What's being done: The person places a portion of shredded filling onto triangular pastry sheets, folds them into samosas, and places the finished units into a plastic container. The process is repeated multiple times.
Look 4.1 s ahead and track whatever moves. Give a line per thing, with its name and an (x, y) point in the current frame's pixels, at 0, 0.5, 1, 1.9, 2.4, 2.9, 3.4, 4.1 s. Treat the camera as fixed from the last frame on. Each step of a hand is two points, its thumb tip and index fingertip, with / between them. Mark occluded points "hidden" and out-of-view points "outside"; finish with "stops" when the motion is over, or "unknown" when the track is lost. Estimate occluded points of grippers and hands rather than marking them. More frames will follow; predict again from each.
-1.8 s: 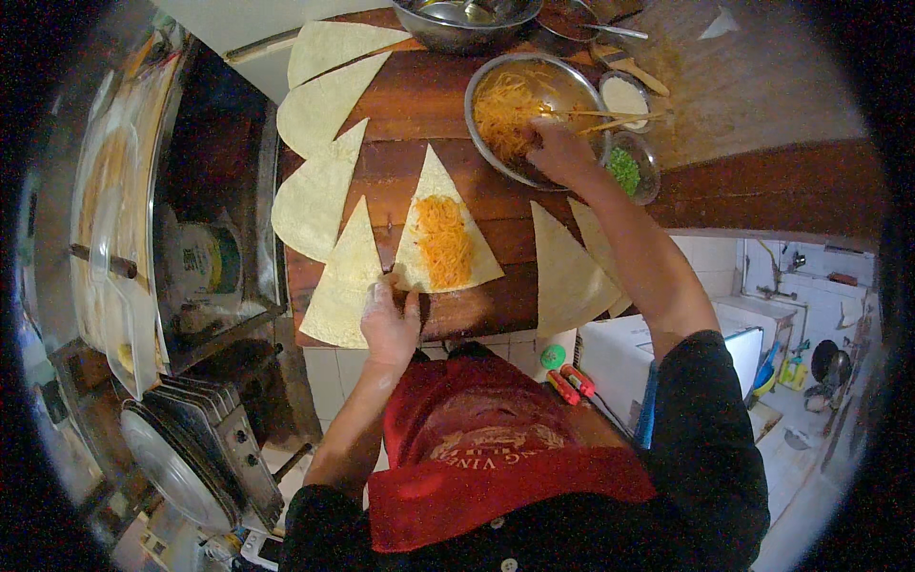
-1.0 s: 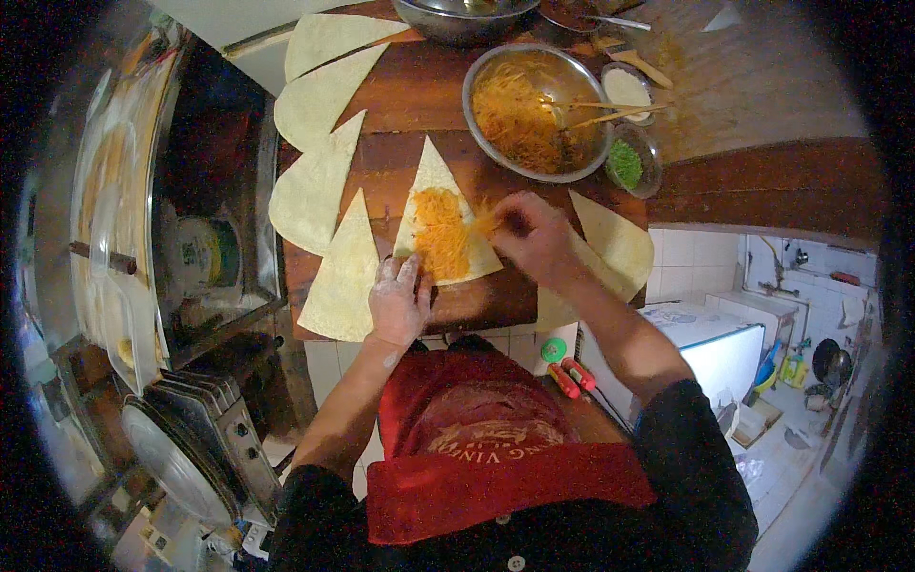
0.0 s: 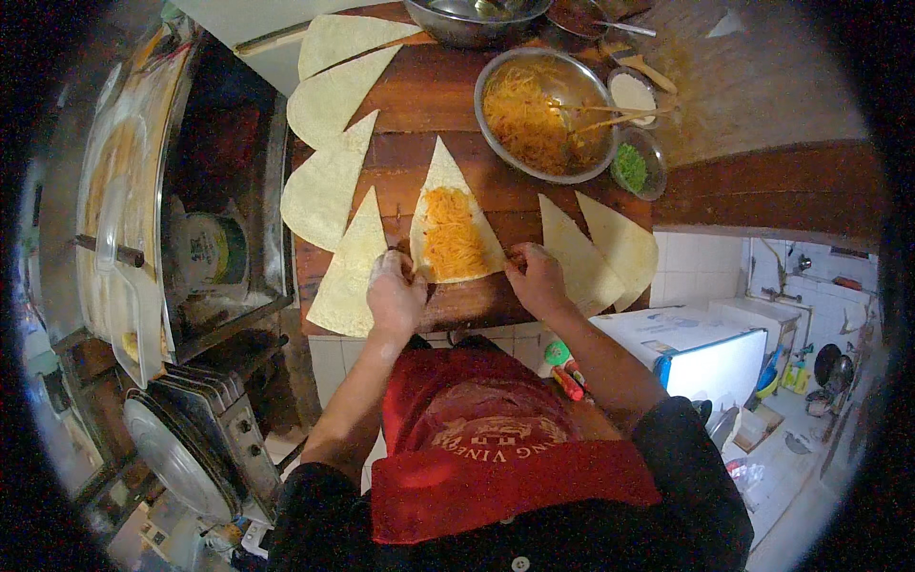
triangular pastry sheet (samosa): (452, 229) (449, 219) (448, 213) (448, 218) (447, 213) (447, 203) (447, 218) (449, 217)
left hand: (419, 277)/(408, 267) (443, 275)/(441, 264) (448, 267)/(451, 249) (433, 262)/(441, 240) (443, 244)/(432, 234) (443, 248)/(447, 222) (448, 260)/(450, 238) (447, 244)/(438, 219)
right hand: (506, 263)/(515, 251) (473, 272)/(482, 259) (467, 284)/(460, 264) (468, 282)/(462, 246) (463, 244)/(469, 235) (473, 228)/(478, 204) (475, 254)/(470, 235) (471, 239)/(469, 220)

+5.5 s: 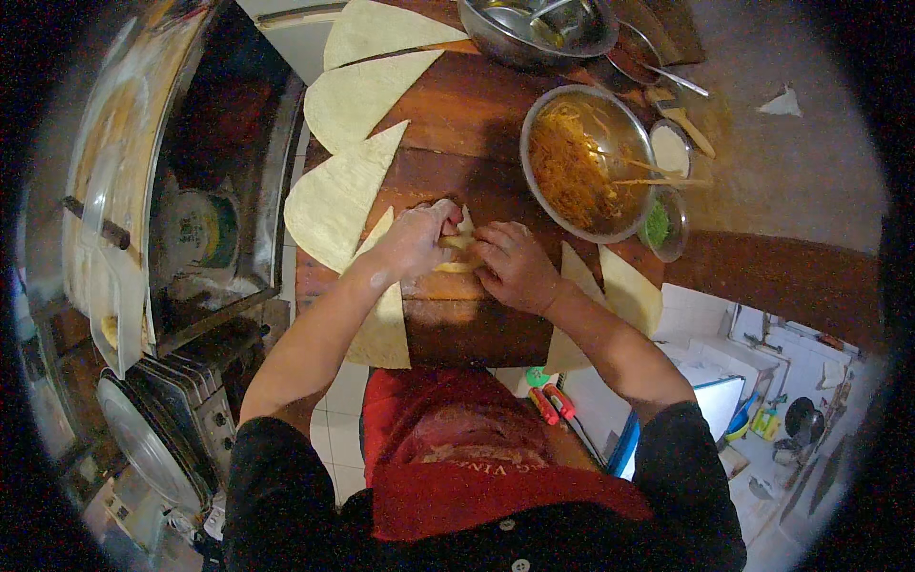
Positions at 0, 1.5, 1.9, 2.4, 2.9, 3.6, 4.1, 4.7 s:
triangular pastry sheet (samosa): (457, 243) (182, 308) (109, 313) (127, 301) (123, 306) (111, 315) (111, 315) hidden
triangular pastry sheet (samosa): (379, 326) (379, 326) (379, 326) (379, 326) (379, 326) (379, 326) (377, 317) (463, 250)
left hand: (453, 252)/(453, 223) (173, 333)/(167, 319) (111, 368)/(106, 366) (135, 360)/(123, 351) (131, 357)/(126, 344) (309, 326)/(300, 303) (375, 313)/(374, 306) (422, 301)/(409, 286)
right hand: (481, 272)/(473, 245) (193, 327)/(206, 294) (107, 319)/(113, 298) (127, 310)/(130, 289) (123, 313)/(124, 293) (468, 301)/(477, 299) (488, 271)/(488, 262) (571, 190)/(578, 176)

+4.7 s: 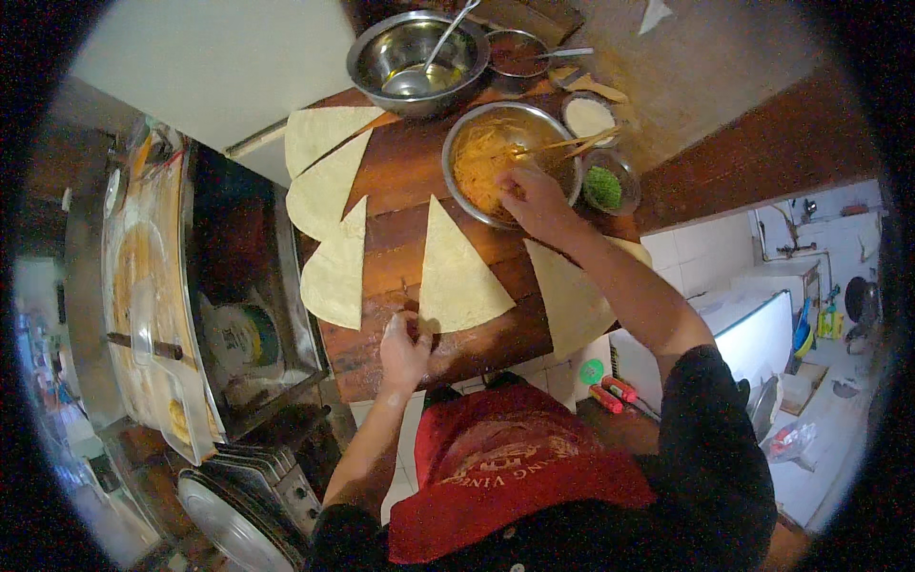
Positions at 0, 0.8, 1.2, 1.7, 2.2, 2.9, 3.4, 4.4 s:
handful of shredded orange filling: hidden hidden (496, 169) (510, 162) (451, 292) (453, 282) (451, 287) (452, 295)
left hand: (427, 330)/(414, 321) (421, 344)/(411, 334) (425, 336)/(412, 324) (441, 322)/(425, 319) (427, 328)/(415, 329) (453, 331)/(447, 309) (449, 334)/(442, 318) (440, 311)/(436, 286)
right hand: (504, 195)/(506, 181) (507, 196)/(496, 168) (502, 180)/(494, 153) (510, 178)/(509, 150) (458, 306)/(448, 278) (446, 259)/(447, 242) (468, 309)/(470, 297) (467, 254)/(465, 241)

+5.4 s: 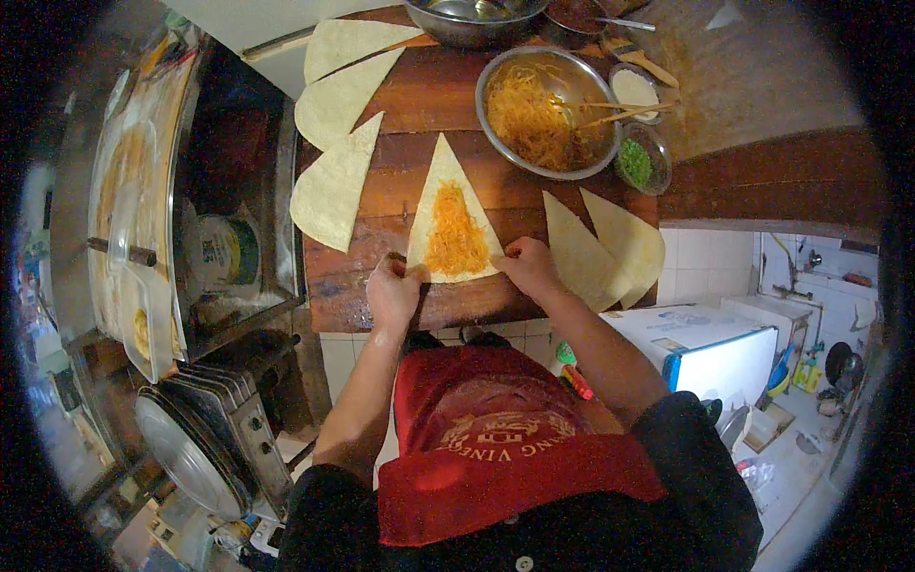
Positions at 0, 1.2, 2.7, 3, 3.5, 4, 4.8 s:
triangular pastry sheet (samosa): (453, 225) (451, 212) (449, 202) (450, 194) (448, 187) (445, 209) (434, 200)
handful of shredded orange filling: (455, 233) (452, 207) (450, 203) (453, 198) (448, 194) hidden hidden
left hand: (419, 274)/(405, 264) (453, 293)/(455, 262) (446, 253)/(450, 236) (444, 242)/(447, 226) (448, 236)/(455, 218) (445, 234)/(443, 216) (440, 217)/(441, 189)
right hand: (497, 260)/(510, 254) (471, 283)/(464, 258) (470, 231)/(475, 219) (475, 246)/(469, 224) (476, 228)/(469, 207) (478, 242)/(464, 224) (470, 225)/(454, 205)

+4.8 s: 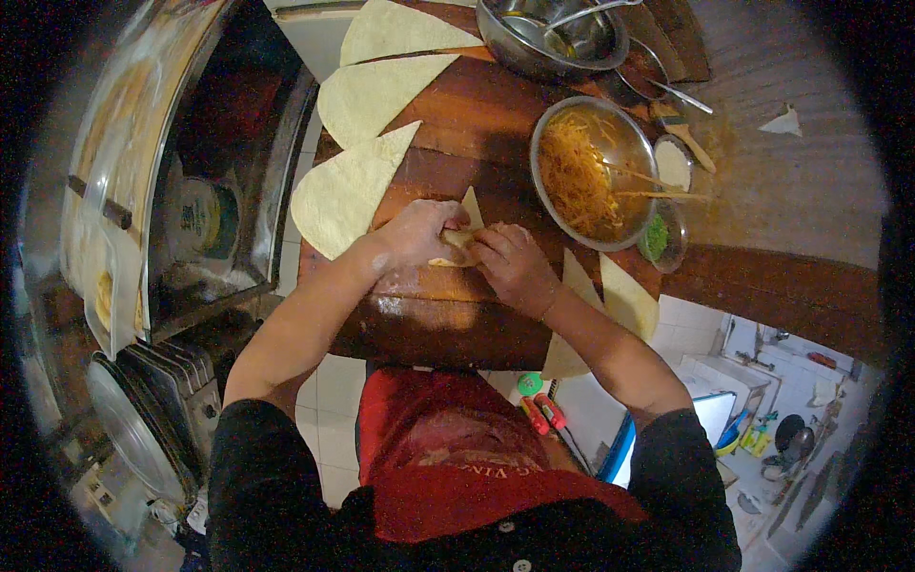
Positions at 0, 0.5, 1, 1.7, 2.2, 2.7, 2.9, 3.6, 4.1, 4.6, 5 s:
triangular pastry sheet (samosa): (460, 240) (461, 216) (462, 215) (113, 375) (99, 284) (104, 282) (103, 278) (84, 313) hidden hidden hidden
triangular pastry sheet: (576, 293) (576, 293) (576, 293) (576, 293) (576, 293) (576, 293) (576, 293) (576, 293) (577, 320) (464, 268) (453, 261)
left hand: (456, 254)/(462, 222) (453, 237)/(461, 210) (446, 223)/(443, 221) (146, 361)/(146, 351) (118, 335)/(116, 331) (129, 332)/(120, 328) (124, 336)/(116, 327) (158, 330)/(151, 311) (478, 358)/(479, 357) (446, 239)/(443, 224) (399, 305)/(392, 281)
right hand: (484, 267)/(474, 244) (485, 252)/(475, 217) (466, 232)/(468, 211) (159, 345)/(162, 325) (129, 265)/(131, 245) (132, 273)/(138, 260) (124, 279)/(133, 268) (537, 332)/(546, 336) (572, 339)/(577, 328) (481, 336)/(481, 332) (576, 218)/(603, 165)

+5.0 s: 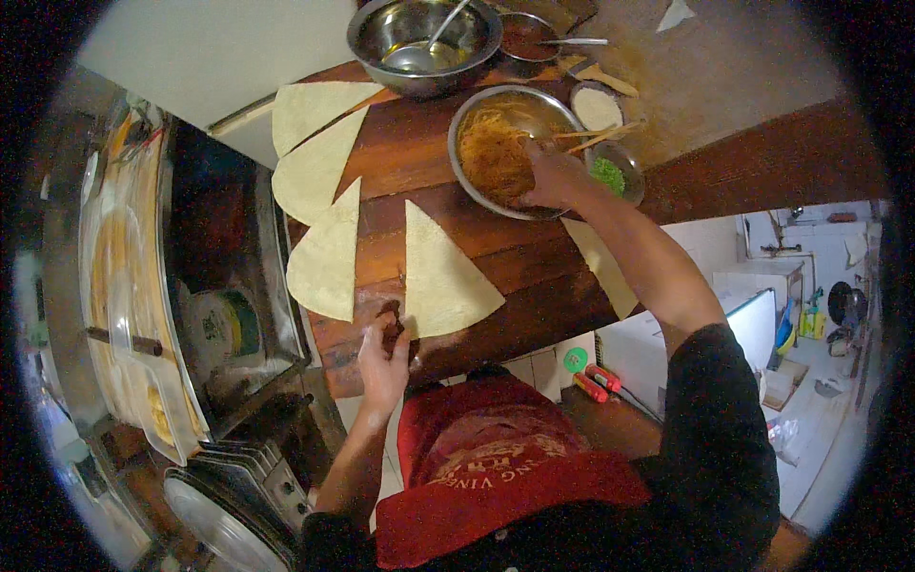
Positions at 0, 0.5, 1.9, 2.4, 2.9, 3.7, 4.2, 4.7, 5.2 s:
handful of shredded orange filling: hidden (519, 160) (431, 291) (434, 276) (433, 285) stops
pinch of shredded orange filling: hidden hidden hidden hidden hidden hidden (536, 165) (482, 217) hidden
left hand: (403, 334)/(390, 317) (400, 348)/(389, 336) (409, 314)/(395, 303) (438, 328)/(435, 308) (419, 317)/(413, 297) (407, 351)/(399, 336) (424, 341)/(422, 320) (423, 344)/(424, 324) (428, 335)/(427, 314)
right hand: (525, 198)/(529, 140) (521, 176)/(521, 146) (441, 299)/(438, 276) (425, 255)/(425, 236) (446, 301)/(442, 289) (508, 182)/(500, 157) (536, 163)/(535, 152) (498, 217)/(494, 205) (470, 232)/(469, 220)

